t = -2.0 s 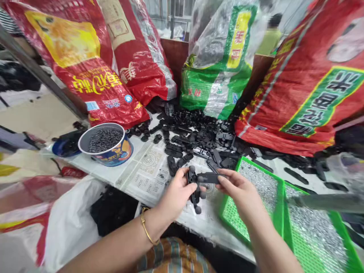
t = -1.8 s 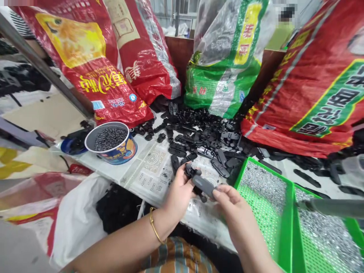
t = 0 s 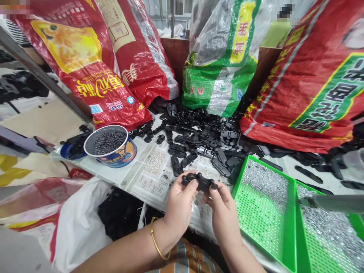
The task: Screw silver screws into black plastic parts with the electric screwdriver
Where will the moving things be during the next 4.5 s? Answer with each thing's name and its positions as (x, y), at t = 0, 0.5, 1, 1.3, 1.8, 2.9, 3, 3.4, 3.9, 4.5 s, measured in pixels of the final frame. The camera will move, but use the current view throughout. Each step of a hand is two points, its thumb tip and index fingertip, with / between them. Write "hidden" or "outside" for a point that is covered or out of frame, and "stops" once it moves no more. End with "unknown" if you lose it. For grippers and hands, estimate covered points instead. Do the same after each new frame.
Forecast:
black plastic wheeled chassis: (199, 183) (201, 203) (204, 194) (206, 197) (207, 200) (223, 212) (223, 212) (223, 211) (220, 208) (224, 206)
grey electric screwdriver: (338, 203) (338, 203) (338, 203) (338, 203) (338, 203) outside outside outside outside outside
right hand: (211, 188)/(208, 187) (214, 201)/(208, 191) (215, 202)/(217, 197) (218, 204)/(218, 199) (219, 206)/(218, 201) outside outside outside/(333, 208) (339, 209)/(314, 197) outside/(333, 212)

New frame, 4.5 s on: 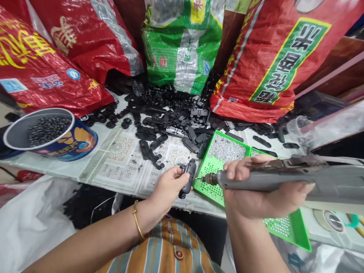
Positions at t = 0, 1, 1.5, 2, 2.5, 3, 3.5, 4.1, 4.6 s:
black plastic wheeled chassis: (188, 177) (187, 177) (187, 177) (185, 176) (186, 176) (186, 176) (186, 176) (188, 177) (201, 189)
grey electric screwdriver: (299, 180) (274, 181) (264, 183) (265, 184) (267, 181) (268, 181) (269, 181) (343, 194) (312, 173)
left hand: (192, 173)/(187, 178) (190, 175)/(186, 179) (188, 174)/(186, 179) (188, 179)/(186, 178) (189, 179)/(187, 178) (189, 179)/(187, 178) (189, 179)/(187, 178) (188, 186)/(188, 182) (199, 199)/(201, 190)
right hand: (321, 181)/(259, 163) (270, 183)/(233, 171) (283, 189)/(237, 170) (283, 186)/(238, 168) (278, 183)/(236, 166) (277, 181)/(237, 166) (273, 180)/(236, 164) (346, 188)/(302, 169) (289, 174)/(278, 171)

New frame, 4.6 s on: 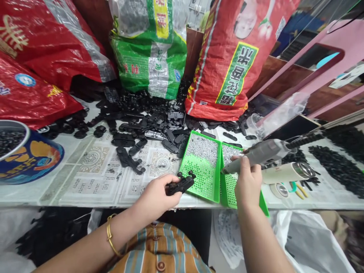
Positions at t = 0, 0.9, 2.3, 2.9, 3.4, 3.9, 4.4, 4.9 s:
black plastic wheeled chassis: (181, 184) (179, 182) (173, 184) (178, 191) (174, 188) (178, 182) (177, 179) (176, 179)
grey electric screwdriver: (259, 155) (258, 140) (258, 140) (258, 140) (258, 140) (289, 155) (250, 166) (239, 165)
left hand: (179, 193)/(181, 185) (170, 189)/(170, 184) (164, 193)/(162, 192) (175, 199)/(168, 201) (179, 188)/(176, 190) (182, 179)/(181, 182) (180, 178)/(179, 183) (180, 178)/(179, 182)
right hand: (244, 158)/(238, 158) (188, 189)/(191, 183) (184, 186)/(184, 182) (184, 193)/(186, 190) (242, 149)/(268, 145) (269, 153)/(261, 146) (256, 161)/(227, 153) (243, 165)/(217, 155)

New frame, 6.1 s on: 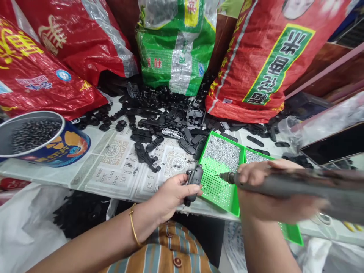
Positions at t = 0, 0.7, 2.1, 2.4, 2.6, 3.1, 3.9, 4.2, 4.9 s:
black plastic wheeled chassis: (193, 184) (187, 187) (187, 191) (186, 191) (186, 191) (191, 175) (194, 165) (191, 174) (192, 177)
grey electric screwdriver: (304, 188) (265, 158) (277, 185) (273, 192) (271, 197) (241, 153) (311, 170) (275, 163) (284, 164)
left hand: (199, 186)/(196, 183) (192, 180)/(190, 175) (193, 185)/(190, 182) (193, 185)/(191, 181) (193, 183)/(190, 180) (198, 169)/(193, 157) (189, 176)/(186, 178) (182, 180)/(181, 180) (185, 183)/(184, 183)
right hand: (329, 202)/(277, 169) (253, 157)/(240, 149) (281, 188)/(240, 175) (274, 204)/(233, 187) (263, 206)/(229, 186) (206, 164)/(211, 166) (275, 163)/(261, 153) (261, 161)/(246, 153) (270, 160)/(249, 152)

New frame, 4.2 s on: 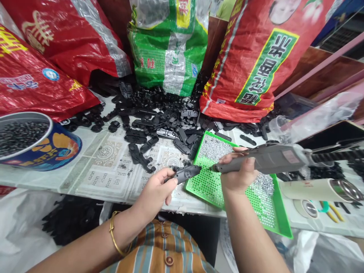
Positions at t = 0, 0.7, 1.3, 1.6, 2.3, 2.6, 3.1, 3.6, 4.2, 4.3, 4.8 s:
black plastic wheeled chassis: (185, 174) (186, 176) (184, 180) (184, 181) (190, 182) (193, 177) (195, 181) (150, 189) (81, 167) (87, 166) (111, 175)
grey electric screwdriver: (263, 160) (275, 161) (276, 172) (275, 173) (292, 194) (320, 192) hidden hidden hidden hidden hidden
small oval black plastic piece: (114, 127) (114, 127) (114, 127) (114, 127) (114, 127) (114, 127) (114, 127) (114, 127) (121, 139) (121, 139) (125, 166)
left hand: (176, 179)/(175, 180) (179, 183)/(178, 183) (182, 185)/(181, 185) (182, 187)/(181, 187) (186, 185)/(184, 186) (184, 184)/(181, 186) (183, 194)/(186, 188) (144, 189)/(156, 180) (79, 165)/(89, 162) (82, 161)/(93, 160) (110, 170)/(116, 166)
right hand: (251, 158)/(237, 151) (259, 158)/(240, 150) (276, 178)/(232, 161) (263, 182)/(226, 171) (295, 209)/(245, 180) (311, 196)/(287, 175) unknown

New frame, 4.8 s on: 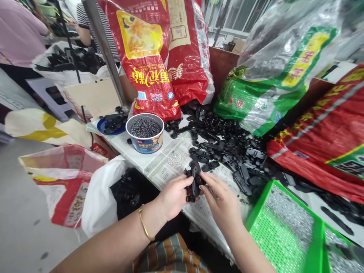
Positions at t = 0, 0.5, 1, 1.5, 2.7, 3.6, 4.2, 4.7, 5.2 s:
black plastic wheeled chassis: (193, 183) (242, 236) (281, 253) (264, 232) outside outside outside outside outside
small oval black plastic piece: (198, 179) (242, 228) (274, 244) (261, 230) hidden hidden hidden hidden hidden
left hand: (195, 178)/(197, 177) (249, 231)/(245, 230) (293, 252)/(281, 252) (269, 228)/(265, 228) outside outside unknown
right hand: (205, 185)/(199, 174) (261, 251)/(252, 230) (286, 259)/(291, 259) (268, 239)/(272, 240) outside outside outside unknown

